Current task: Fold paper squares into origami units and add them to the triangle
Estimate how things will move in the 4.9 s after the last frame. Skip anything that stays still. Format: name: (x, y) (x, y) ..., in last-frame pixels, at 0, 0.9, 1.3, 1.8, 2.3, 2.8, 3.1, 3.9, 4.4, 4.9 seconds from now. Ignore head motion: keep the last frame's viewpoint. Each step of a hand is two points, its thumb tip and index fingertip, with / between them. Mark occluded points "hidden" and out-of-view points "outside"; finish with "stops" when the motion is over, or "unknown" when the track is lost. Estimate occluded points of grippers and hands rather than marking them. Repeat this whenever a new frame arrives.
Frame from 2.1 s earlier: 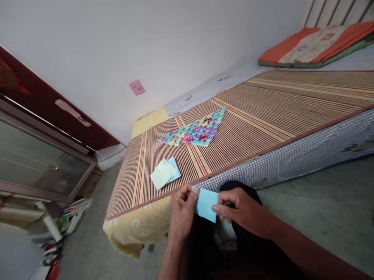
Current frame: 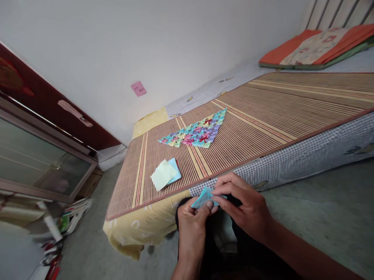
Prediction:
light blue origami paper: (206, 198) (209, 200) (205, 192) (202, 191) (202, 193) (207, 194) (204, 190) (212, 195) (201, 195) (203, 193)
left hand: (213, 199)/(215, 197) (216, 200)/(217, 197) (204, 196)/(204, 187) (200, 197)/(196, 197) (208, 194)/(200, 183) (209, 195)/(207, 187) (206, 195)/(208, 190) (196, 192)/(205, 193) (200, 191)/(204, 190) (203, 192)/(210, 188)
right hand: (218, 193)/(212, 194) (213, 196)/(214, 202) (217, 201)/(211, 204) (217, 201)/(210, 203) (214, 185)/(213, 193) (209, 194)/(213, 198) (208, 192)/(211, 196) (217, 190)/(210, 195) (210, 200)/(205, 205) (206, 192)/(212, 200)

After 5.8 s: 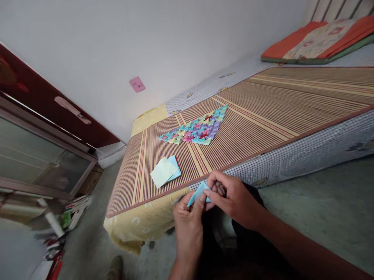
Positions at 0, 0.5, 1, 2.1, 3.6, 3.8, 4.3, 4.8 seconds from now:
light blue origami paper: (200, 192) (206, 192) (200, 192) (193, 186) (211, 193) (211, 190) (212, 189) (205, 193)
left hand: (206, 192)/(209, 187) (206, 193)/(207, 198) (201, 189)/(203, 189) (196, 184)/(195, 189) (203, 186)/(208, 202) (205, 187)/(207, 194) (214, 195)/(202, 187) (198, 190)/(199, 193)
right hand: (207, 190)/(212, 192) (205, 182)/(211, 192) (207, 187)/(215, 195) (208, 205)/(218, 212) (207, 191)/(205, 188) (209, 187)/(206, 190) (212, 185)/(208, 186) (217, 191)/(203, 191)

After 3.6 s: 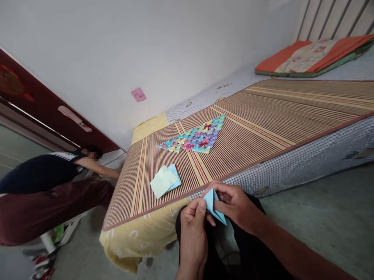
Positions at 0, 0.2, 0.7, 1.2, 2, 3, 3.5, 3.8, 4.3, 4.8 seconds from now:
light blue origami paper: (213, 205) (212, 201) (213, 200) (206, 205) (203, 197) (206, 200) (213, 206) (215, 205) (205, 199) (203, 202)
left hand: (204, 197)/(210, 214) (206, 198)/(208, 205) (215, 207)/(203, 198) (199, 202)/(200, 204) (201, 197)/(198, 191) (198, 194)/(210, 196) (210, 197)/(214, 196) (205, 204)/(208, 195) (203, 206)/(203, 194) (200, 206)/(201, 195)
right hand: (208, 202)/(207, 199) (210, 198)/(207, 201) (213, 196)/(209, 197) (219, 203)/(204, 203) (209, 191)/(210, 195) (210, 192)/(209, 199) (208, 194)/(206, 198) (207, 189)/(205, 192) (215, 201)/(207, 195) (213, 207)/(206, 201)

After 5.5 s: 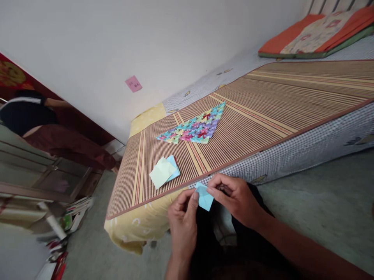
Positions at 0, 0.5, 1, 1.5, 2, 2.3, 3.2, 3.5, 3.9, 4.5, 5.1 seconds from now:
light blue origami paper: (205, 197) (206, 199) (208, 203) (206, 189) (200, 188) (202, 190) (203, 192) (207, 204) (214, 201) (201, 192) (206, 193)
left hand: (199, 192)/(202, 192) (204, 193)/(202, 192) (205, 194)/(203, 200) (200, 189)/(202, 197) (198, 191)/(197, 183) (197, 195)/(199, 191) (199, 192)/(194, 190) (205, 194)/(203, 198) (207, 193)/(206, 202) (197, 190)/(198, 197) (199, 187)/(201, 193)
right hand: (208, 188)/(212, 195) (210, 191)/(214, 198) (209, 193)/(214, 198) (205, 198)/(208, 200) (216, 187)/(209, 191) (217, 192)/(207, 194) (211, 191)/(214, 198) (212, 197)/(214, 199) (210, 187)/(222, 200) (205, 200)/(211, 210) (208, 189)/(210, 195)

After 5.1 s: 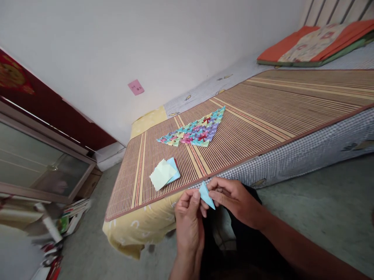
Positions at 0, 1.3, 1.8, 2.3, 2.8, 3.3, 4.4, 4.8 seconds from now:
left hand: (199, 189)/(201, 195) (202, 198)/(202, 196) (203, 197)/(199, 194) (203, 196)/(204, 198) (201, 194)/(202, 201) (201, 195)/(199, 198) (200, 192)/(200, 196) (202, 195)/(202, 191)

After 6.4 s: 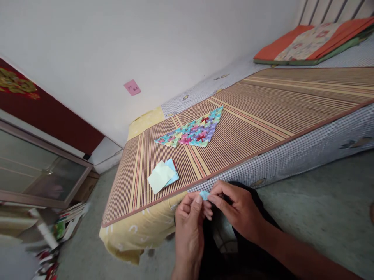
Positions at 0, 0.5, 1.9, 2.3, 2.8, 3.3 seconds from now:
light blue origami paper: (205, 195) (204, 196) (203, 199) (207, 201) (212, 205) (213, 203)
left hand: (202, 195)/(206, 202) (198, 195)/(204, 204) (204, 200)/(207, 205) (204, 201)/(202, 200) (210, 205)/(207, 206) (208, 206)/(207, 209)
right hand: (210, 194)/(214, 205) (211, 196)/(215, 208) (209, 201)/(216, 213) (213, 201)/(218, 210) (221, 201)/(216, 204) (221, 198)/(221, 208)

